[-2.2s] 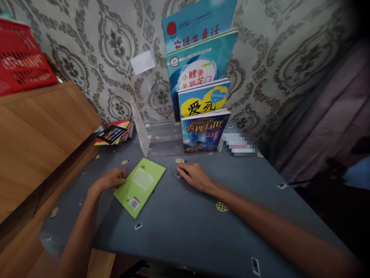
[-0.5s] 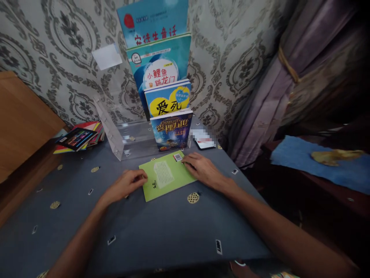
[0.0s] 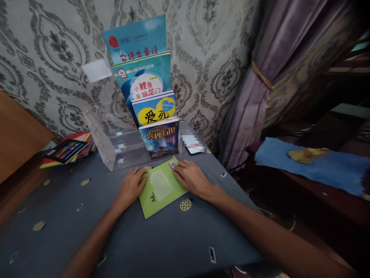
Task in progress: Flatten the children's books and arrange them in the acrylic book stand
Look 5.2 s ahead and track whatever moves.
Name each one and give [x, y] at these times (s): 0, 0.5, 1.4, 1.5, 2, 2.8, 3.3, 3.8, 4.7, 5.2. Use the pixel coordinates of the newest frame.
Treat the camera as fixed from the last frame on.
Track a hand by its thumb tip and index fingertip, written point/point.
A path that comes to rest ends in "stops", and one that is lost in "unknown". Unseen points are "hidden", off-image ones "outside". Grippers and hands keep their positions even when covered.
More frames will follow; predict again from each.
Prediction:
children's book with green back and girl on front cover: [162, 186] [187, 196] [190, 193] [189, 192] [191, 193] stops
left hand: [145, 177]/[147, 175] [167, 200]/[169, 202] [169, 181]/[170, 175] [169, 181]/[170, 176] [168, 181]/[170, 176] [169, 181]/[171, 176] [182, 175]/[188, 168] [187, 172]/[196, 164] [205, 204]/[217, 200] [215, 233]/[232, 235]
right hand: [174, 172]/[173, 174] [168, 181]/[167, 180] [171, 178]/[164, 172] [172, 177]/[166, 171] [185, 171]/[181, 163] [187, 170]/[184, 164] [195, 171]/[188, 166] [199, 178]/[191, 173] [232, 224]/[215, 212] [241, 237]/[227, 231]

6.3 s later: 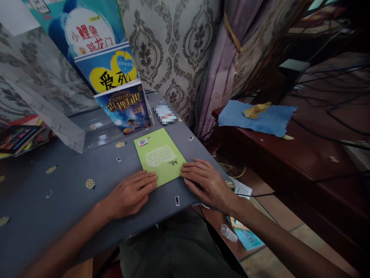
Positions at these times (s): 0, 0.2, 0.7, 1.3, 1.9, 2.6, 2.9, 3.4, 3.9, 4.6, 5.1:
children's book with green back and girl on front cover: [161, 156] [161, 156] [158, 157] [162, 154] [161, 155] [136, 144] [148, 148] [155, 160] [155, 161] [140, 171] [141, 170]
left hand: [148, 192]/[159, 186] [142, 190]/[158, 183] [143, 168]/[155, 165] [140, 161]/[149, 155] [135, 163]/[143, 152] [121, 149]/[129, 139] [127, 151]/[132, 143] [132, 154]/[125, 145] [127, 154]/[131, 151] [134, 150]/[135, 147] [159, 149]/[153, 144]
right hand: [185, 180]/[177, 177] [175, 186]/[167, 179] [161, 158]/[153, 154] [172, 147]/[162, 150] [174, 157]/[164, 152] [139, 144]/[142, 145] [145, 130]/[147, 132] [154, 142]/[155, 144] [162, 143]/[160, 140] [156, 145]/[152, 144] [163, 137]/[154, 132]

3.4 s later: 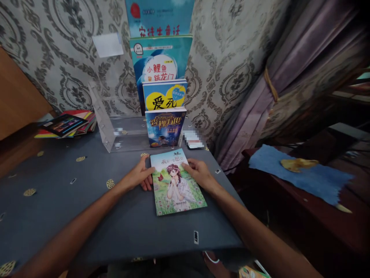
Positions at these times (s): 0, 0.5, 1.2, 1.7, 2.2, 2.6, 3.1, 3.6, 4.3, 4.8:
children's book with green back and girl on front cover: [176, 181] [176, 182] [159, 187] [161, 187] [162, 187] [163, 186] [162, 186] [162, 184] [166, 181] [168, 181]
left hand: [157, 168]/[150, 157] [152, 167]/[155, 164] [158, 164]/[159, 162] [184, 171]/[178, 164] [183, 166]/[178, 164] [183, 166]/[177, 166] [184, 169]/[178, 167] [167, 226]/[178, 191] [178, 211]/[177, 199] [177, 211]/[179, 202]
right hand: [180, 163]/[179, 165] [187, 166]/[185, 163] [183, 167]/[177, 164] [189, 160]/[181, 153] [193, 160]/[186, 153] [194, 159]/[188, 152] [190, 162]/[183, 153] [184, 167]/[180, 160] [179, 169]/[173, 162] [190, 204]/[179, 200]

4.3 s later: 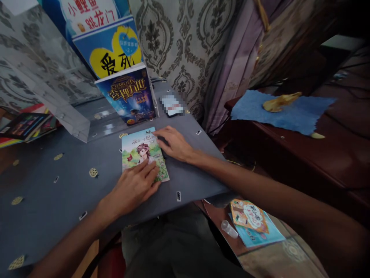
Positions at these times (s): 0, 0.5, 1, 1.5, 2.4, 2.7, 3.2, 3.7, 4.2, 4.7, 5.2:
children's book with green back and girl on front cover: [144, 156] [143, 156] [142, 159] [145, 159] [144, 159] [143, 159] [143, 158] [151, 155] [159, 151] stops
left hand: [158, 180]/[159, 169] [157, 180]/[160, 172] [128, 154]/[131, 147] [123, 151]/[126, 147] [134, 149]/[137, 143] [153, 154]/[161, 146] [154, 189]/[169, 178] [160, 188]/[169, 169] [162, 165]/[168, 152] [136, 135]/[135, 133] [132, 134]/[134, 136]
right hand: [157, 140]/[151, 135] [166, 171]/[156, 170] [146, 162]/[142, 163] [130, 151]/[121, 144] [157, 134]/[150, 132] [157, 134]/[151, 130] [154, 140]/[149, 131] [157, 135]/[151, 130] [160, 132]/[157, 126] [160, 132]/[157, 126] [137, 147]/[134, 138]

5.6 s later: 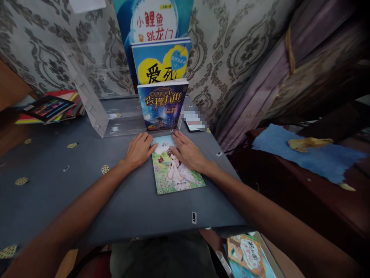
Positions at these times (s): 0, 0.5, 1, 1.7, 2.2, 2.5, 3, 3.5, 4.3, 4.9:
left hand: [156, 143]/[153, 142] [162, 157]/[153, 138] [168, 188]/[161, 155] [181, 160]/[173, 140] [177, 157]/[173, 140] [171, 152]/[165, 139] [169, 152]/[165, 139] [170, 150]/[165, 139] [166, 150]/[163, 140] [168, 150]/[171, 140]
right hand: [169, 147]/[169, 135] [176, 160]/[177, 146] [183, 180]/[182, 161] [188, 185]/[184, 167] [174, 145]/[169, 137] [175, 144]/[170, 136] [175, 144]/[170, 136] [175, 142]/[171, 136] [176, 142]/[172, 135] [182, 134]/[176, 128]

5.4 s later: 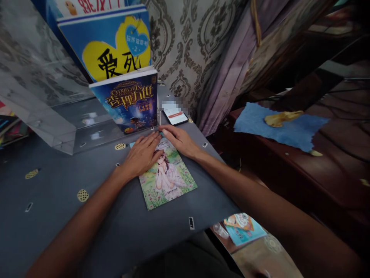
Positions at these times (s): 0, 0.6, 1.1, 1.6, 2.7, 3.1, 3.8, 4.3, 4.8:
left hand: [162, 150]/[162, 136] [174, 168]/[179, 154] [186, 198]/[197, 185] [154, 162]/[158, 153] [136, 156]/[139, 146] [135, 156]/[139, 146] [136, 156]/[139, 146] [136, 156]/[139, 145] [136, 156]/[135, 145]
right hand: [162, 130]/[156, 128] [163, 128]/[156, 129] [163, 131]/[156, 132] [160, 139]/[154, 134] [152, 154]/[153, 138] [134, 215]/[131, 182] [161, 186]/[155, 163] [149, 145]/[150, 132] [155, 154]/[158, 138]

